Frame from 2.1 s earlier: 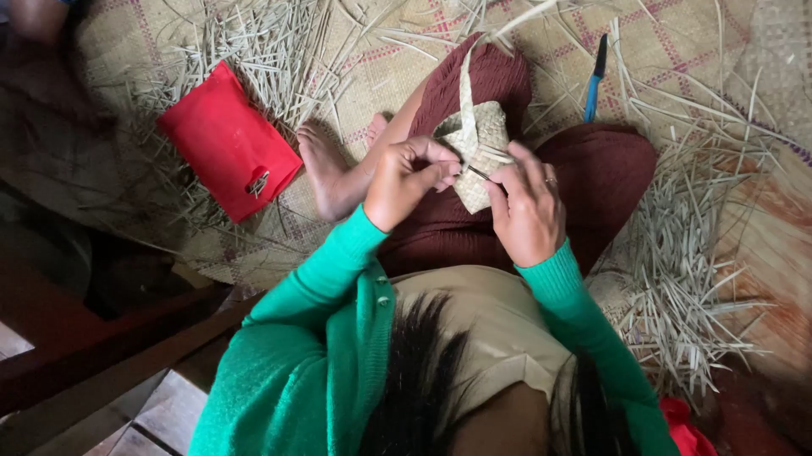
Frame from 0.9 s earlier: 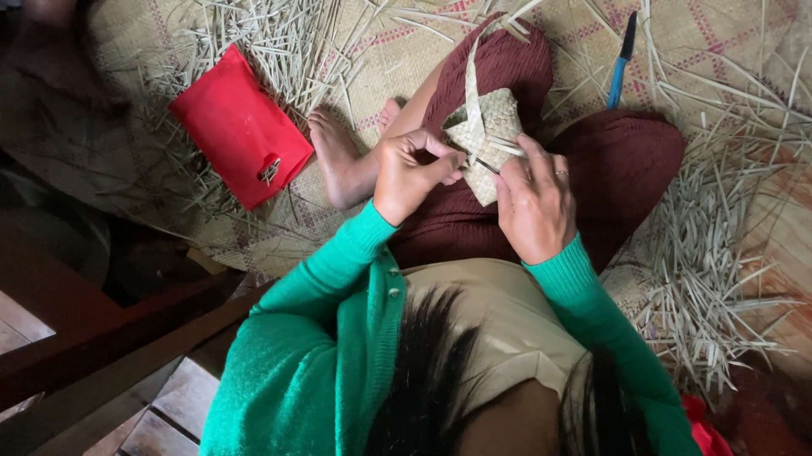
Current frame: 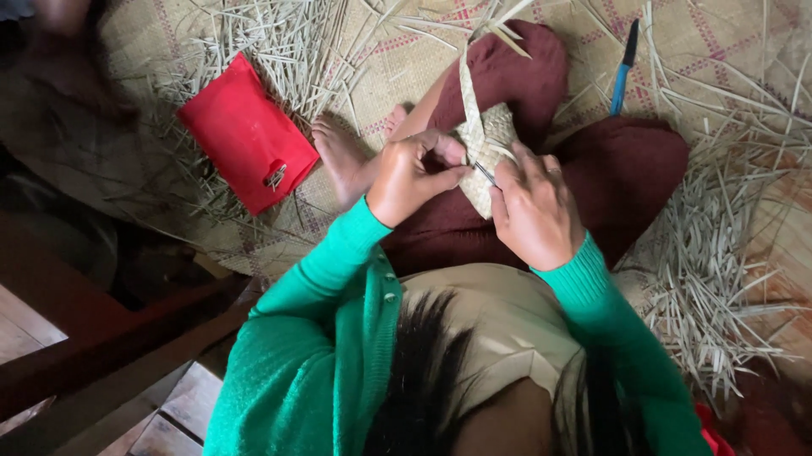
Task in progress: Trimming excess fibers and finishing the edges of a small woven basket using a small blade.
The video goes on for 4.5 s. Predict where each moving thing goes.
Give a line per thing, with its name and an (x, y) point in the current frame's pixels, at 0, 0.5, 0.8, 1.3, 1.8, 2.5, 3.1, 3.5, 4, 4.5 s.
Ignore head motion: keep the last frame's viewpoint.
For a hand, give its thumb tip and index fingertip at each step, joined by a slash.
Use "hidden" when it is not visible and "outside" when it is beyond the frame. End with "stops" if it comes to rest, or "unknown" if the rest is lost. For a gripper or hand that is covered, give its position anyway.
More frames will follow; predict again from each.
small woven straw basket: (487, 155) (492, 175) (492, 174) (489, 168) (488, 165) (496, 157) (495, 151) (494, 152) (499, 160) (503, 161)
thin dark metal tool: (486, 175) (491, 182) (514, 202) (505, 172) (506, 168) (536, 169) (543, 168) (533, 170) hidden hidden
left hand: (470, 174)/(463, 158) (469, 179)/(470, 171) (465, 176)/(466, 170) (474, 162)/(471, 157) (466, 152)/(462, 158) (485, 175)/(486, 171) (494, 182)/(495, 159) (500, 178)/(501, 168) (505, 188)/(489, 159) (498, 162)/(487, 149)
right hand: (494, 189)/(503, 170) (525, 198)/(509, 182) (533, 204)/(532, 207) (519, 186)/(529, 185) (518, 181)/(529, 180) (503, 174)/(514, 172) (522, 177)/(528, 180) (506, 177)/(514, 178) (532, 169)/(531, 165) (537, 175)/(524, 167)

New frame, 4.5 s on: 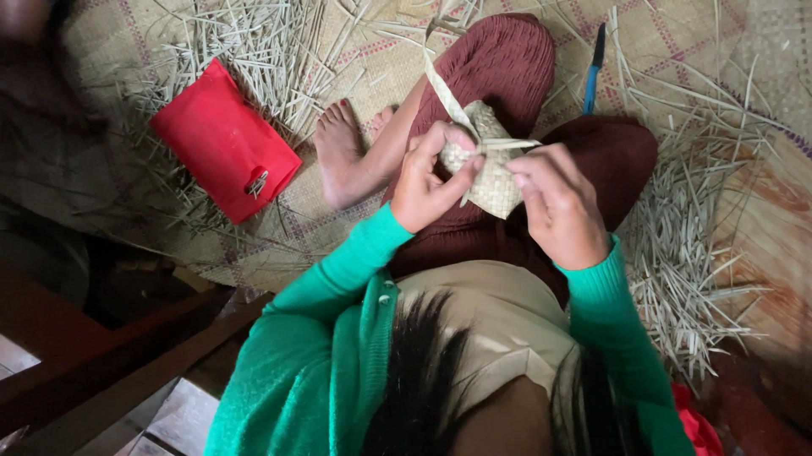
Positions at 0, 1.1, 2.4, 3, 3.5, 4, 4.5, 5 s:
small woven straw basket: (487, 160) (483, 166) (480, 175) stops
left hand: (483, 162)/(472, 149) (477, 178)/(480, 139) (459, 176)/(462, 177) (464, 195)/(470, 194) (463, 185)/(470, 184) (463, 186)/(469, 185) (462, 182)/(467, 183) (458, 182)/(463, 180)
right hand: (521, 173)/(508, 165) (514, 185)/(500, 189) (495, 182)/(493, 189) (492, 182)/(487, 184) (492, 185)/(495, 189) (494, 184)/(496, 185) (497, 182)/(500, 186) (493, 185)/(491, 191)

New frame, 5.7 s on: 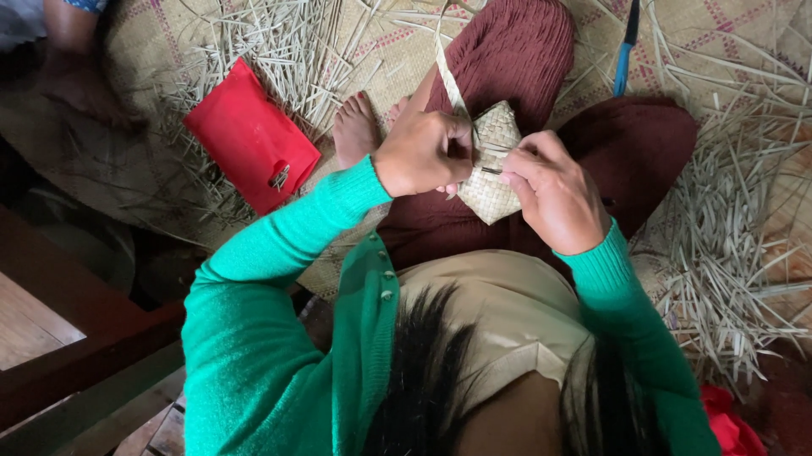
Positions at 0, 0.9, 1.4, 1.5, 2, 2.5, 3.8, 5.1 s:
small woven straw basket: (490, 162) (497, 158) (498, 159) (498, 159) (496, 160) (497, 159) (491, 151) (492, 133)
thin dark metal tool: (492, 171) (522, 176) (522, 176) (522, 176) (524, 175) (532, 166) hidden (526, 149)
left hand: (465, 170)/(467, 170) (469, 174)/(474, 158) (464, 176)/(469, 165) (462, 162)/(471, 148) (461, 161)/(474, 147) (480, 157)/(482, 157) (485, 173)/(494, 165) (480, 150)/(495, 139)
right hand: (506, 177)/(506, 181) (506, 210)/(520, 172) (510, 205)/(523, 169) (508, 207)/(523, 168) (509, 210)/(525, 170) (507, 176)/(518, 168) (497, 181)/(508, 174) (510, 154)/(523, 157)

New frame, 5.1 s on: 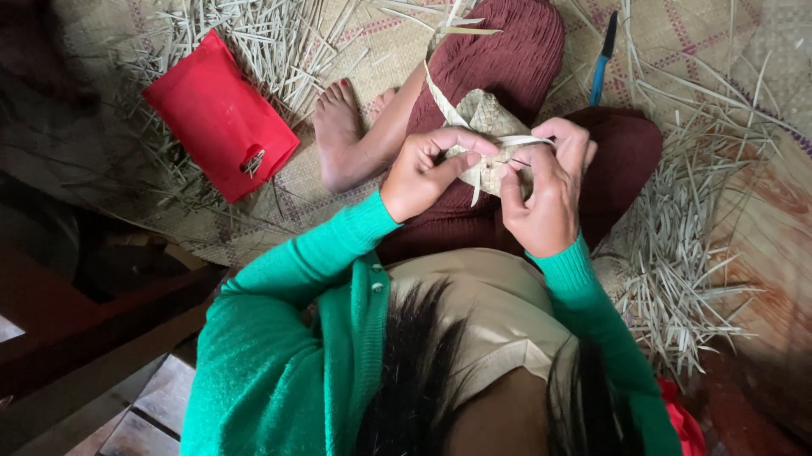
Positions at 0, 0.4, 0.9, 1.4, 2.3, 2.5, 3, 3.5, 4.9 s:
small woven straw basket: (488, 143) (489, 126) (486, 130) (492, 128) (490, 124) (493, 117) (497, 110) (502, 123) (513, 92)
left hand: (474, 158)/(491, 149) (489, 163)/(496, 140) (485, 162)/(493, 153) (483, 156)/(489, 159) (494, 156)/(496, 138) (499, 153)/(501, 129) (513, 162)/(520, 139) (499, 155)/(509, 123) (525, 151)/(533, 137)
right hand: (503, 165)/(518, 170) (503, 156)/(509, 150) (493, 155)/(510, 163) (513, 153)/(522, 161) (509, 147)/(516, 151) (499, 151)/(516, 152) (510, 151)/(517, 154) (531, 151)/(530, 139) (525, 139)/(531, 140)

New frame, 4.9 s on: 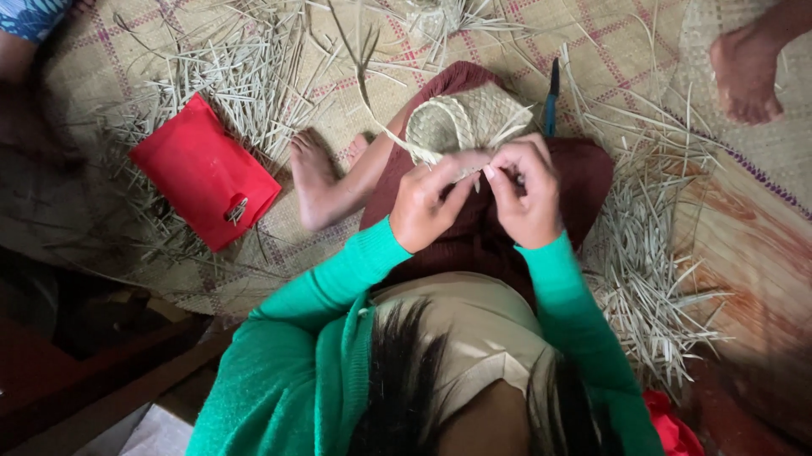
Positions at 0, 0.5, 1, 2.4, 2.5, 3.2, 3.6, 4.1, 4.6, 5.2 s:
small woven straw basket: (469, 124) (476, 118) (481, 143) (471, 145) (471, 143) (477, 136) (475, 159) (455, 167) stops
left hand: (487, 172)/(491, 160) (482, 173)/(497, 161) (488, 176)/(480, 130) (470, 158)/(457, 107) (469, 164)/(459, 112) (481, 166)/(470, 110) (474, 163)/(459, 97) (452, 173)/(437, 128) (453, 183)/(438, 119) (432, 187)/(438, 118)
right hand: (486, 163)/(492, 164) (496, 161)/(501, 160) (493, 177)/(491, 175) (487, 165)/(480, 149) (481, 161)/(477, 158) (498, 158)/(501, 161) (513, 160)/(503, 151) (464, 175)/(474, 177) (470, 181)/(475, 181) (487, 184)/(501, 174)

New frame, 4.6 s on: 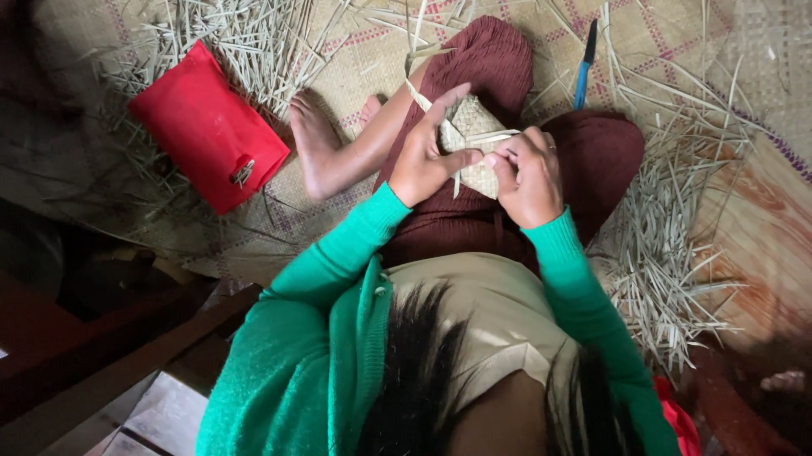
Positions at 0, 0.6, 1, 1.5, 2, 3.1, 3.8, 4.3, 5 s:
small woven straw basket: (477, 146) (484, 145) (485, 157) (481, 175) stops
left hand: (476, 161)/(467, 90) (453, 164)/(468, 89) (463, 163)/(484, 83) (466, 168)/(489, 101) (472, 175)/(495, 117) (467, 174)/(501, 111) (473, 168)/(477, 171) (468, 173)/(472, 170) (471, 169)/(472, 160)
right hand: (494, 160)/(500, 161) (516, 166)/(530, 156) (516, 187)/(497, 169) (514, 192)/(494, 173) (516, 194)/(489, 180) (509, 198)/(489, 179) (498, 182)/(483, 181) (497, 181)/(481, 176) (498, 176)/(484, 173)

